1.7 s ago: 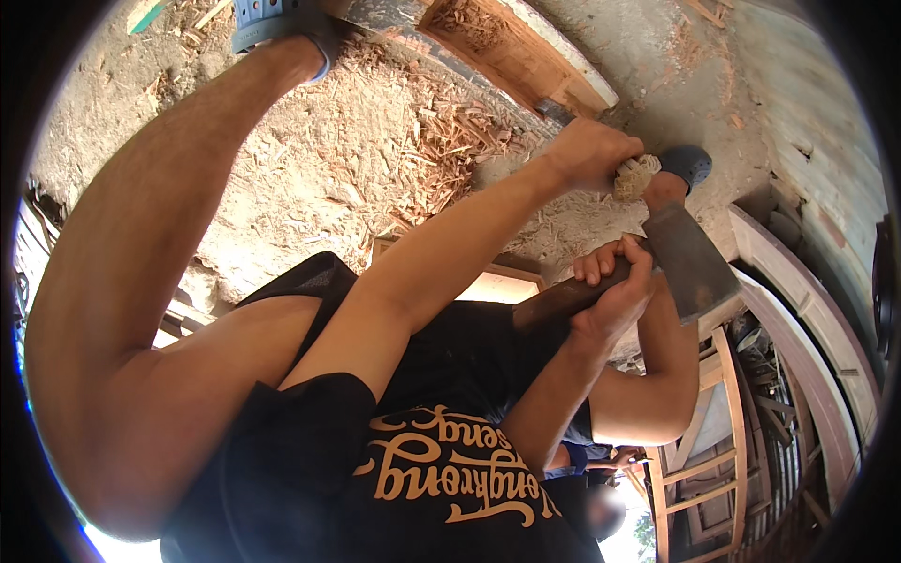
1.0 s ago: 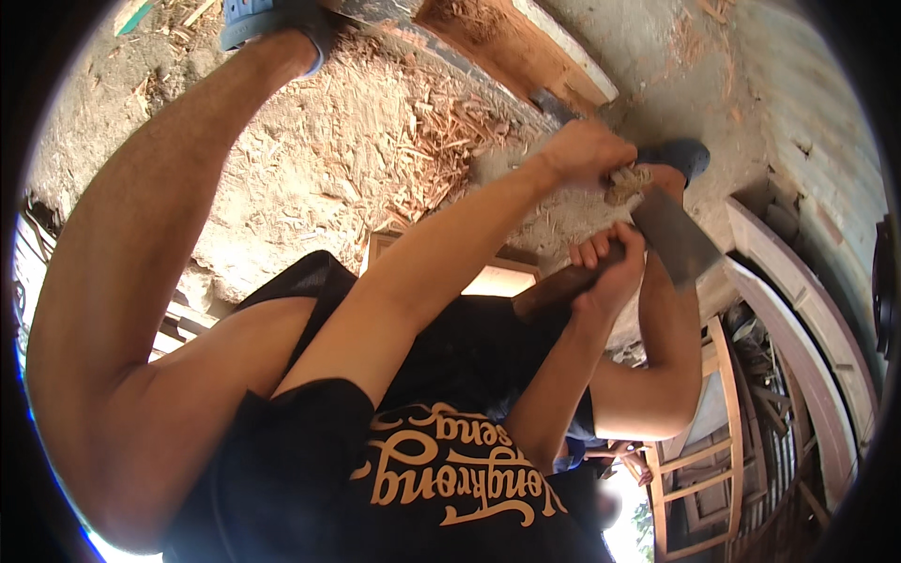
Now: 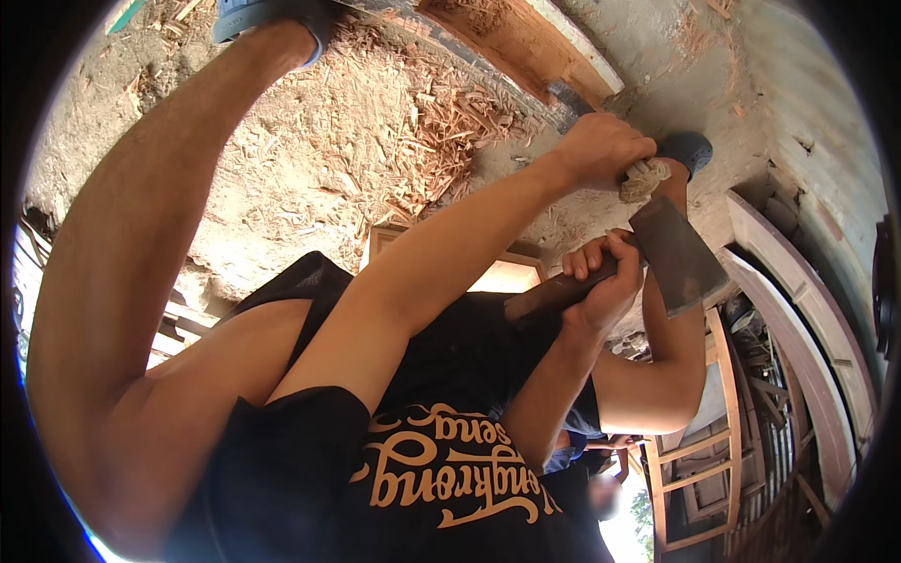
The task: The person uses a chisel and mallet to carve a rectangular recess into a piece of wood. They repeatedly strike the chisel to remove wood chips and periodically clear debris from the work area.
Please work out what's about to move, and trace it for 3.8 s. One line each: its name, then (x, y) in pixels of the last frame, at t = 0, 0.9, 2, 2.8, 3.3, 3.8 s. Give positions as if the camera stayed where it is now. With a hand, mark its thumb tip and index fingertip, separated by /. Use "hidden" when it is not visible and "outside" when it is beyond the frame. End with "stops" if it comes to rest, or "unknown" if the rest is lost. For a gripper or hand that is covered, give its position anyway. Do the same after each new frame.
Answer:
chisel with frayed wooden handle: (605, 139) (595, 131) (595, 133) (594, 136) (590, 129) (605, 132)
hatchet with dark wooden handle: (622, 269) (625, 261) (621, 244) (637, 282) (617, 255) (623, 281)
left hand: (636, 169)/(640, 155) (619, 166)/(629, 155) (623, 163)/(625, 154) (624, 162)/(623, 157) (620, 157)/(624, 146) (628, 163)/(637, 150)
right hand: (614, 238)/(613, 235) (629, 229)/(626, 228) (618, 207)/(614, 216) (642, 246)/(641, 245) (618, 223)/(615, 222) (630, 253)/(626, 250)

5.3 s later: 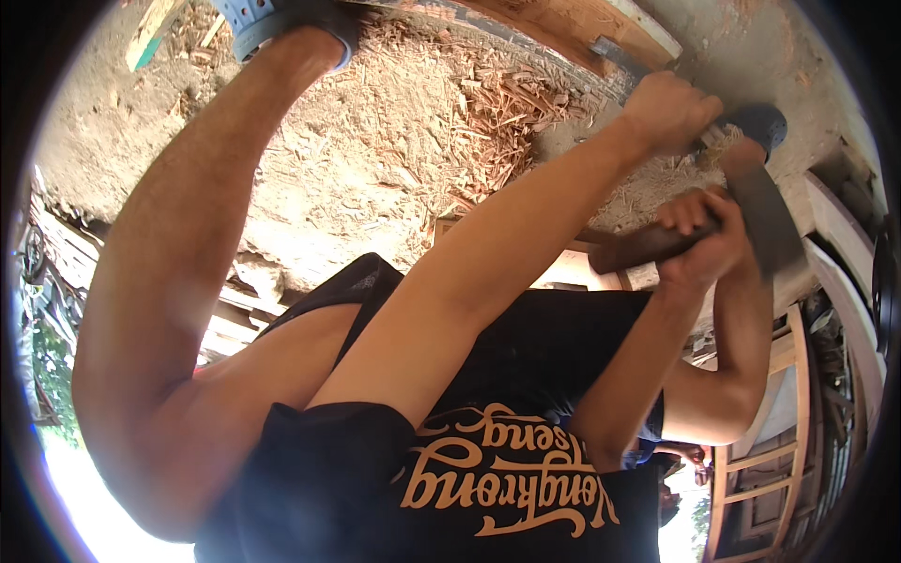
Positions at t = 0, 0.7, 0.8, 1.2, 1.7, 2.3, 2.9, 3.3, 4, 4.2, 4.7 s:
chisel with frayed wooden handle: (664, 96) (658, 90) (668, 90) (665, 89) (665, 93) (661, 92) (671, 114) (652, 133) (618, 157) (590, 108) (534, 60)
hatchet with dark wooden handle: (704, 232) (727, 236) (725, 226) (721, 220) (730, 235) (719, 233) (715, 284) (598, 296) (554, 266) (553, 256) (548, 256)
left hand: (694, 130)/(699, 116) (695, 126)/(695, 111) (696, 121)/(697, 107) (696, 116)/(695, 104) (699, 116)/(699, 108) (691, 120)/(698, 101) (703, 144)/(713, 138) (663, 153)/(692, 145) (618, 168)/(662, 137) (607, 140)/(637, 92) (549, 84)/(569, 13)
right hand: (703, 190)/(696, 190) (726, 185)/(720, 197) (737, 187)/(729, 197) (720, 179)/(712, 180) (745, 191)/(739, 190) (725, 195)/(719, 197) (723, 266)/(718, 267) (600, 270)/(605, 280) (553, 235)/(558, 246) (550, 231)/(555, 244) (548, 231)/(552, 240)

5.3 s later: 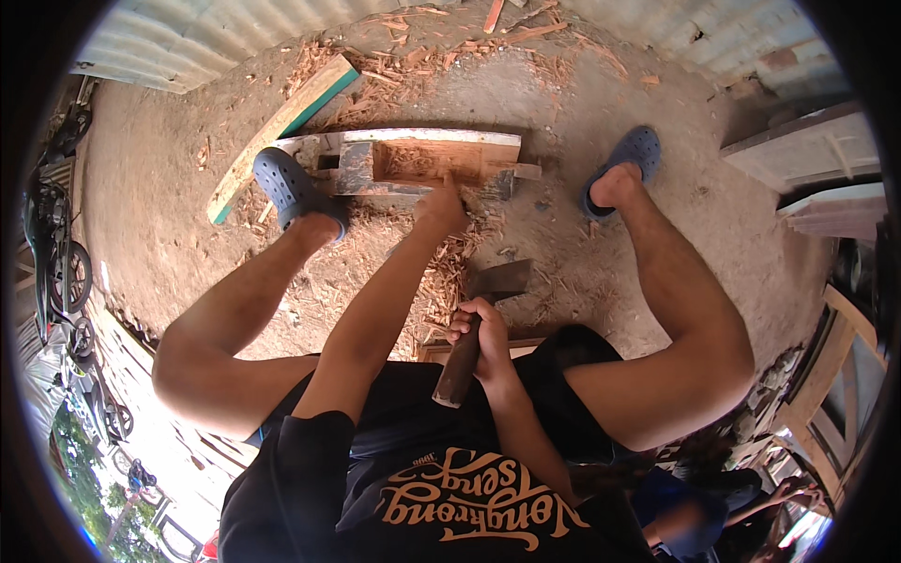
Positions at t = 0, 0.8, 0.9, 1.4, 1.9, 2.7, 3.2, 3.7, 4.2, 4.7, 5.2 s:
chisel with frayed wooden handle: (448, 214) (488, 170) (503, 185) (510, 190) (504, 182) (520, 182) (523, 183) stops
hatchet with dark wooden handle: (476, 321) (479, 317) (486, 319) (541, 304) (611, 271) (714, 232) (560, 222) (577, 234) (581, 237) stops
left hand: (463, 218)/(449, 169) (515, 175)/(518, 155) (526, 190)/(524, 165) (545, 198)/(541, 176) (540, 185)/(527, 170) (550, 180)/(540, 170) (551, 186)/(544, 174) (555, 190)/(545, 180) (557, 193)/(546, 182) stops
right hand: (464, 303)/(474, 311) (465, 308)/(471, 316) (469, 311)/(475, 321) (526, 298)/(524, 297) (627, 241)/(602, 245) (733, 173)/(705, 187) (544, 202)/(544, 217) (563, 213)/(564, 226) (573, 204)/(568, 217) (559, 214)/(564, 228) (569, 208)/(564, 219)

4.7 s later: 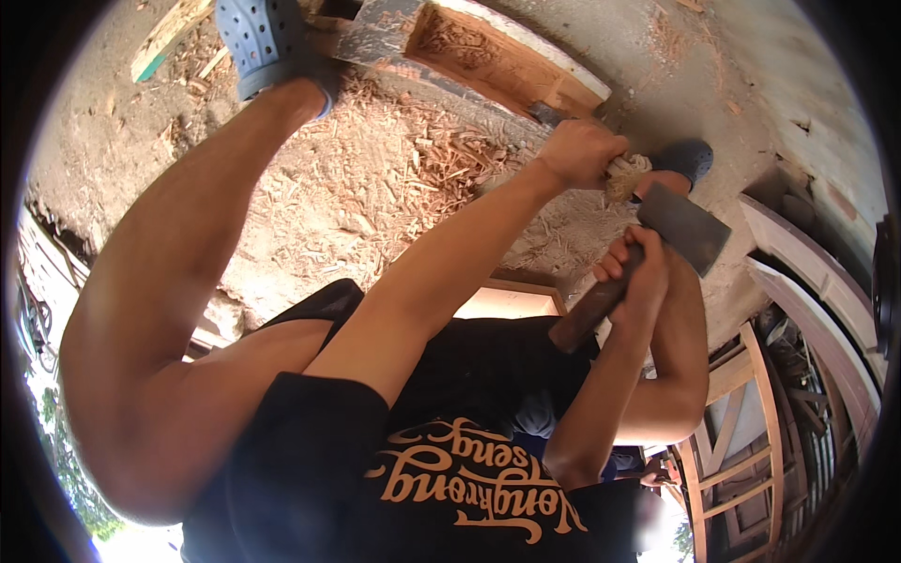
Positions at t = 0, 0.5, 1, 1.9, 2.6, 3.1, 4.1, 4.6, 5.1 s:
chisel with frayed wooden handle: (587, 145) (592, 147) (549, 53) (590, 148) (594, 151) (592, 158) (580, 153) stops
hatchet with dark wooden handle: (638, 260) (651, 277) (567, 279) (656, 274) (653, 310) (657, 296) (636, 272) (625, 265) (627, 276)
left hand: (618, 176)/(614, 160) (616, 177)/(620, 159) (576, 57)/(565, 47) (616, 173)/(619, 161) (621, 179)/(625, 166) (615, 195)/(622, 182) (609, 188)/(606, 177) (611, 177)/(609, 166) (607, 183)/(605, 170)
right hand: (637, 226)/(632, 240) (658, 237)/(646, 243) (556, 257)/(547, 265) (658, 244)/(644, 249) (642, 259)/(626, 263) (642, 256)/(632, 264) (638, 241)/(621, 249) (626, 234)/(614, 243) (639, 235)/(626, 243)

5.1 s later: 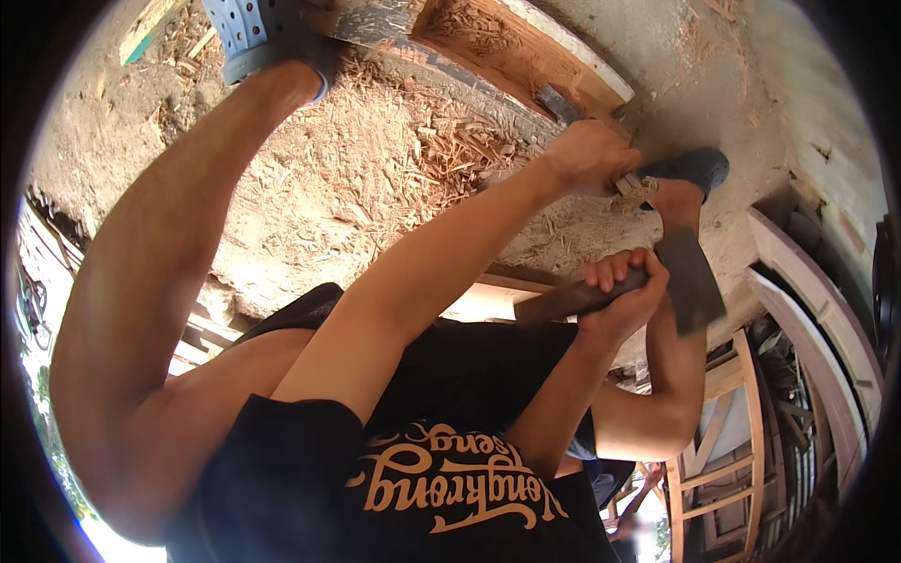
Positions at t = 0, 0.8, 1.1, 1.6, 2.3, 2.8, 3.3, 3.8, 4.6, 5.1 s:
chisel with frayed wooden handle: (591, 144) (604, 131) (595, 136) (601, 127) (598, 125) (601, 123) (609, 118) (577, 89) (497, 31) (532, 47)
hatchet with dark wooden handle: (633, 286) (654, 261) (646, 252) (634, 250) (635, 251) (654, 257) (639, 248) (549, 299) (465, 227) (451, 212)
left hand: (619, 182)/(618, 168) (626, 162)/(632, 152) (619, 169)/(625, 157) (632, 157)/(629, 147) (625, 154)/(628, 144) (630, 154)/(628, 141) (623, 150)/(620, 140) outside (533, 26)/(521, 18) (569, 52)/(551, 29)
right hand: (650, 244)/(635, 251) (665, 222)/(650, 233) (647, 221)/(635, 233) (643, 214)/(632, 223) (641, 219)/(633, 229) (677, 224)/(665, 232) (656, 207)/(646, 215) (558, 265)/(551, 275) (458, 204)/(456, 215) (438, 188)/(438, 202)

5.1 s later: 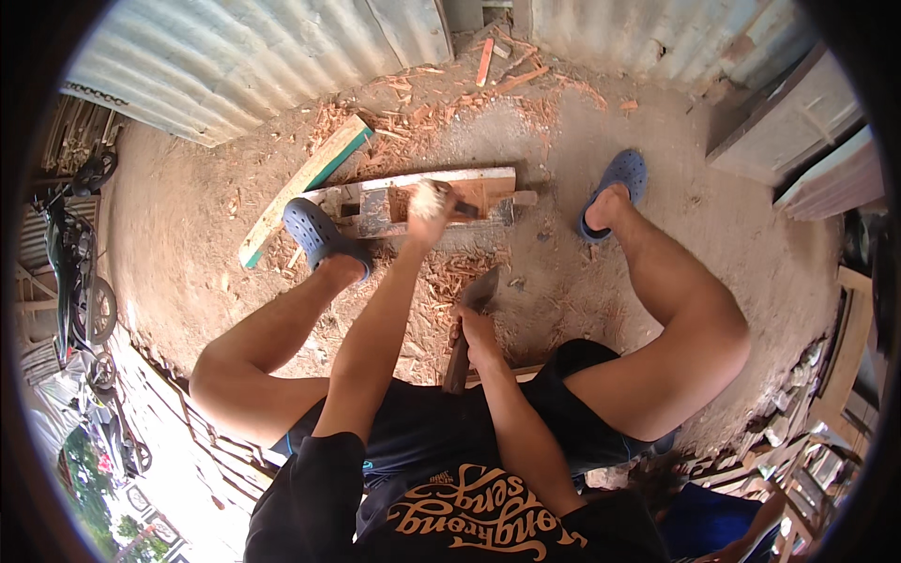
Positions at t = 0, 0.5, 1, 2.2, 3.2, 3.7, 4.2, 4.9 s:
chisel with frayed wooden handle: (443, 203) (420, 205) (401, 206) (394, 206) (426, 204) (495, 261) (514, 234) (514, 239)
hatchet with dark wooden handle: (469, 322) (481, 329) (486, 331) (473, 328) (467, 317) (533, 294) (569, 293) (565, 283)
wooden beam with rectangular recess: (415, 203) (415, 203) (415, 203) (415, 203) (440, 207) (434, 222) (420, 229) (420, 229)
left hand: (456, 192)/(448, 188) (440, 197)/(434, 196) (412, 190)/(406, 190) (413, 197)/(403, 194) (441, 209)/(439, 206) (511, 258)/(511, 247) (541, 232)/(530, 225) (545, 237)/(533, 240)
right hand: (453, 310)/(457, 318) (466, 317)/(466, 325) (474, 319)/(472, 328) (462, 315)/(463, 327) (459, 298)/(456, 305) (532, 268)/(530, 277) (564, 270)/(557, 286) (562, 265)/(556, 280)

